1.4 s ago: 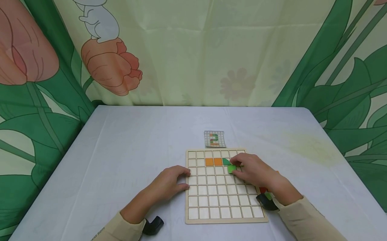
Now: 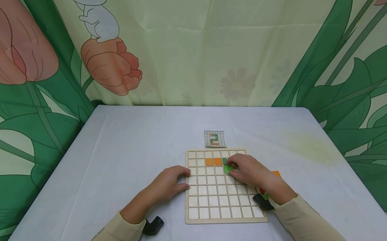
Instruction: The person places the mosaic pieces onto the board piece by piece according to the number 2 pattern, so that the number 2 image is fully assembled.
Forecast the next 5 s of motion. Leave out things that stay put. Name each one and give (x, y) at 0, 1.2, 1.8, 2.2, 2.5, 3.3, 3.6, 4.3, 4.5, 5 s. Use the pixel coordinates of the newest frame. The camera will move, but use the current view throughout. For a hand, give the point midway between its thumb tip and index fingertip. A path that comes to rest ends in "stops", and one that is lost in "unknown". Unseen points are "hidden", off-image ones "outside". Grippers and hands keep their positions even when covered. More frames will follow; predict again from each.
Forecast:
right hand: (230, 169) (241, 165) (257, 165) stops

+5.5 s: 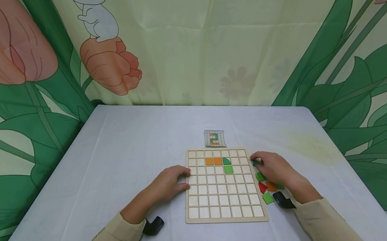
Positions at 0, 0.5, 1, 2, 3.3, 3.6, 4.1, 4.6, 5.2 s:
dark green quarter-circle tile: (255, 163) (256, 162) (256, 162) (244, 164) (231, 174) (230, 176) stops
right hand: (256, 163) (259, 163) (258, 164) (244, 166) (231, 177) (231, 179) (232, 178) (232, 176) (244, 167)

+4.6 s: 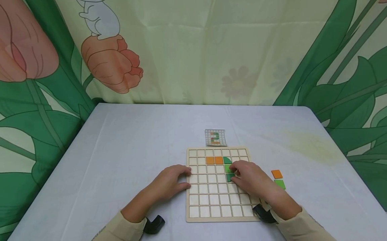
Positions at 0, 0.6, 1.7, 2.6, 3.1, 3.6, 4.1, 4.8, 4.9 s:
orange square tile: (277, 174) (277, 174) (277, 174) (275, 172) (272, 169) (268, 167) (254, 165) (236, 168) (233, 170)
right hand: (232, 176) (245, 166) (279, 174) (279, 174) (277, 172) (271, 169) (256, 167) (238, 170) (236, 171)

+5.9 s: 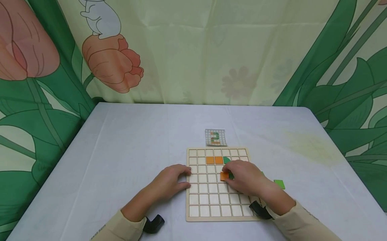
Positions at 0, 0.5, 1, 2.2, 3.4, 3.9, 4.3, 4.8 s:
right hand: (227, 178) (225, 178) (224, 179) (256, 174) (280, 182) (272, 183) (267, 181) (266, 180)

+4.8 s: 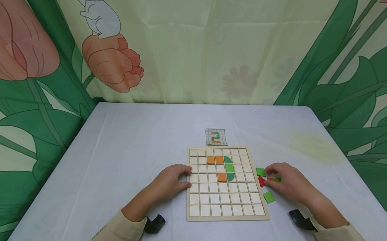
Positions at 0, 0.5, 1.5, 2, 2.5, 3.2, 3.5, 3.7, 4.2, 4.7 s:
red quarter-circle tile: (262, 181) (262, 181) (263, 179) (259, 177) (243, 174) (218, 176) (216, 177) (214, 176) stops
right hand: (267, 179) (263, 183) (263, 180) (260, 178) (243, 175) (219, 177) (216, 178) (216, 177) stops

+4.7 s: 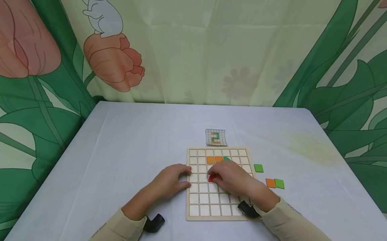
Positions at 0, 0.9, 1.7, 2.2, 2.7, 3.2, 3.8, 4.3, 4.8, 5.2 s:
light green square tile: (269, 197) (269, 197) (269, 197) (267, 197) (267, 196) (264, 188) (263, 187) (263, 184) (261, 180) (247, 178)
right hand: (213, 179) (233, 171) (261, 182) (268, 190) (269, 192) (266, 187) (266, 188) (266, 186) (264, 181) (251, 180)

